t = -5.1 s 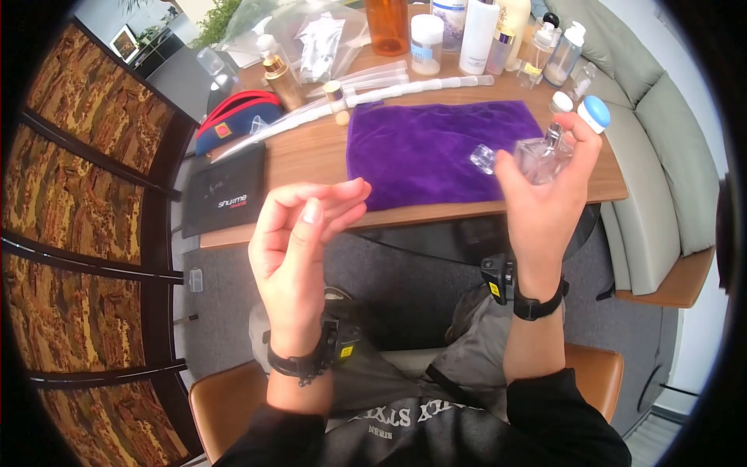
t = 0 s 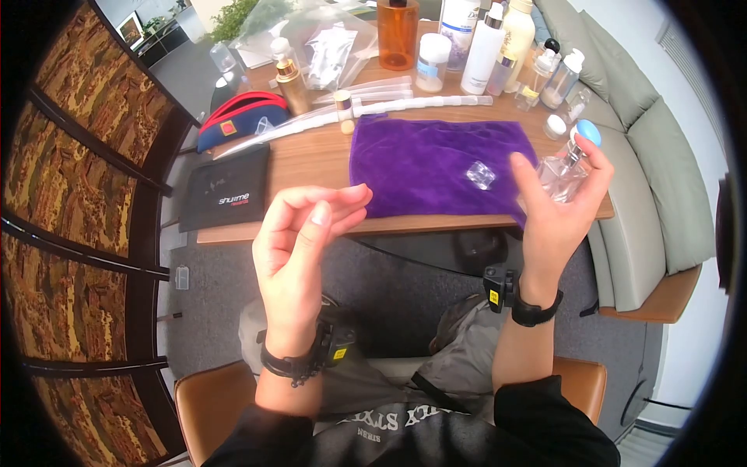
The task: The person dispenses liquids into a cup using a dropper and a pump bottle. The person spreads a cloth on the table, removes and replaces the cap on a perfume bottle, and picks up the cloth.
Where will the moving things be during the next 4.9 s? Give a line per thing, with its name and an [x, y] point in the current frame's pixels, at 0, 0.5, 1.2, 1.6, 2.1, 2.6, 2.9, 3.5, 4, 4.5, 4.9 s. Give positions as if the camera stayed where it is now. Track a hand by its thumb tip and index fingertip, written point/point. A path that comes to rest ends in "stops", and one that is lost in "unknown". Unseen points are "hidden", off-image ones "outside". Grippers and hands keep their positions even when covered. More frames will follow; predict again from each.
clear square glass perfume bottle: [560, 177] [570, 172] [554, 182] [548, 178] [560, 178] [556, 176] [559, 178] [546, 177] [539, 180] [539, 178] [540, 189]
right hand: [520, 158]/[571, 138] [574, 153]/[593, 119] [607, 163]/[572, 106] [609, 169]/[564, 111] [527, 164]/[579, 136] [523, 162]/[574, 141] [532, 158]/[579, 137] [509, 171]/[559, 126] [532, 200]/[553, 130] [550, 169]/[559, 124] [549, 172]/[551, 117]

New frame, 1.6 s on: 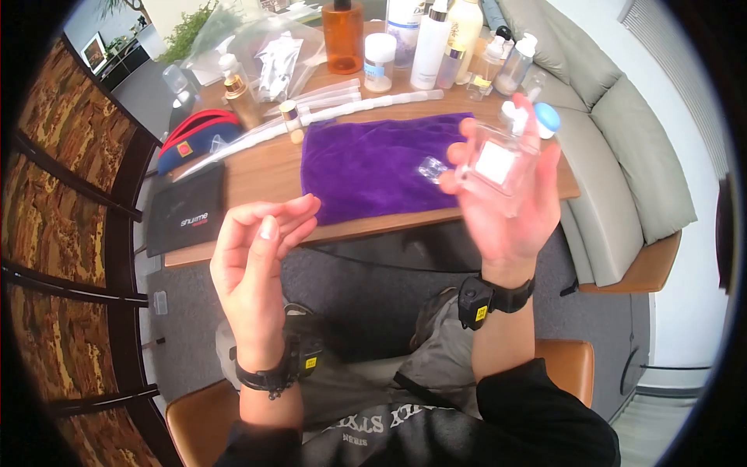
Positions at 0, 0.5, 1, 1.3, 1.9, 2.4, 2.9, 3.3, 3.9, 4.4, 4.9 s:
right hand: [562, 148]/[510, 95] [473, 153]/[527, 118] [468, 152]/[523, 124] [478, 147]/[529, 119] [455, 163]/[507, 111] [482, 189]/[500, 116] [499, 156]/[507, 109] [496, 159]/[497, 103] [491, 160]/[476, 127] [502, 154]/[489, 115] [465, 177]/[495, 103]

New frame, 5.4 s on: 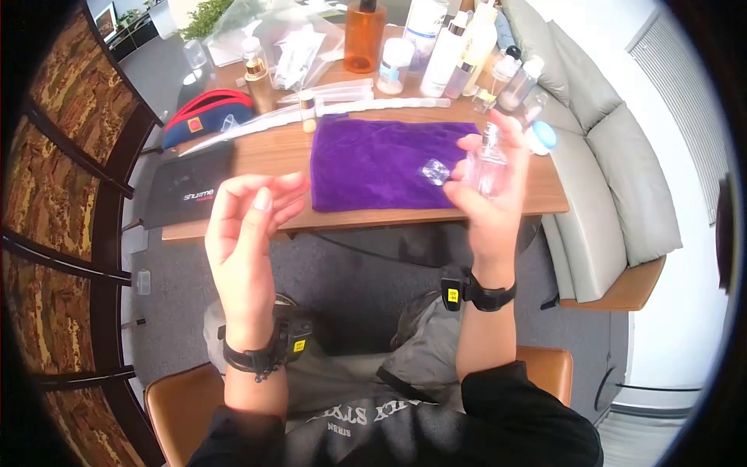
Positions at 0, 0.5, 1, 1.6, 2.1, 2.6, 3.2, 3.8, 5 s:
clear square glass perfume bottle: [487, 170] [490, 166] [502, 168] [506, 164] [521, 172] [576, 191] [582, 199] hidden [570, 199]
right hand: [456, 185]/[489, 118] [464, 176]/[494, 127] [474, 176]/[508, 131] [473, 176]/[510, 132] [498, 181]/[529, 137] [541, 186]/[585, 158] [551, 196]/[604, 166] [535, 190]/[579, 158] [540, 180]/[588, 159]

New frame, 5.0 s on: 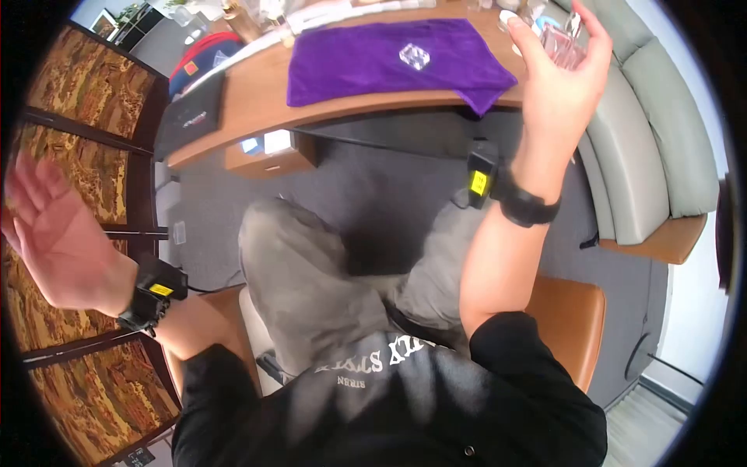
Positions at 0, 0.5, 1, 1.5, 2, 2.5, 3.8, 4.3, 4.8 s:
clear square glass perfume bottle: [561, 48] [520, 26] [472, 24] [490, 31] [512, 29] [509, 30] [494, 35] [494, 30] [476, 27]
left hand: [42, 255]/[35, 215] [221, 61]/[233, 40] [232, 81]/[241, 67] [209, 92]/[218, 78] stops
right hand: [512, 24]/[568, 0] [466, 16]/outside [449, 18]/outside [467, 40]/outside [482, 35]/outside [479, 35]/outside [462, 37]/outside [442, 31]/outside [422, 26]/outside

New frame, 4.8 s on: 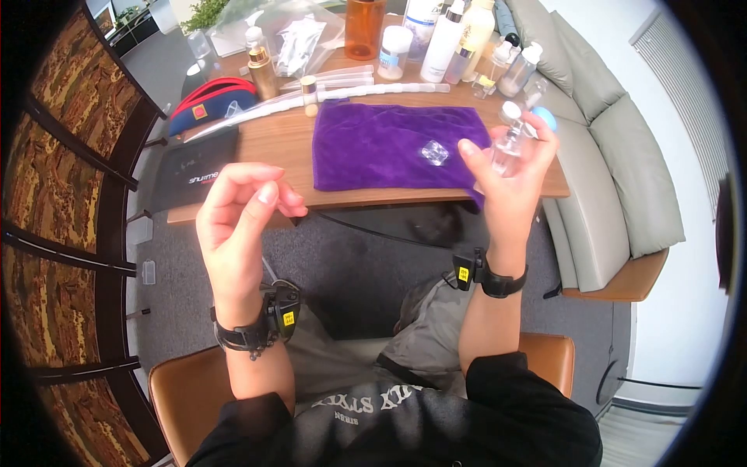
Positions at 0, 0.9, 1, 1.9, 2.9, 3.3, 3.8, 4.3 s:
clear square glass perfume bottle: [505, 153] [490, 152] [489, 151] [473, 157] [513, 156] [518, 151] [540, 163] [565, 183]
right hand: [464, 147]/[520, 115] [448, 153]/[523, 107] [451, 153]/[524, 105] [448, 156]/[474, 120] [473, 160]/[525, 125] [478, 156]/[525, 122] [505, 169]/[549, 135] [537, 172]/[577, 145]

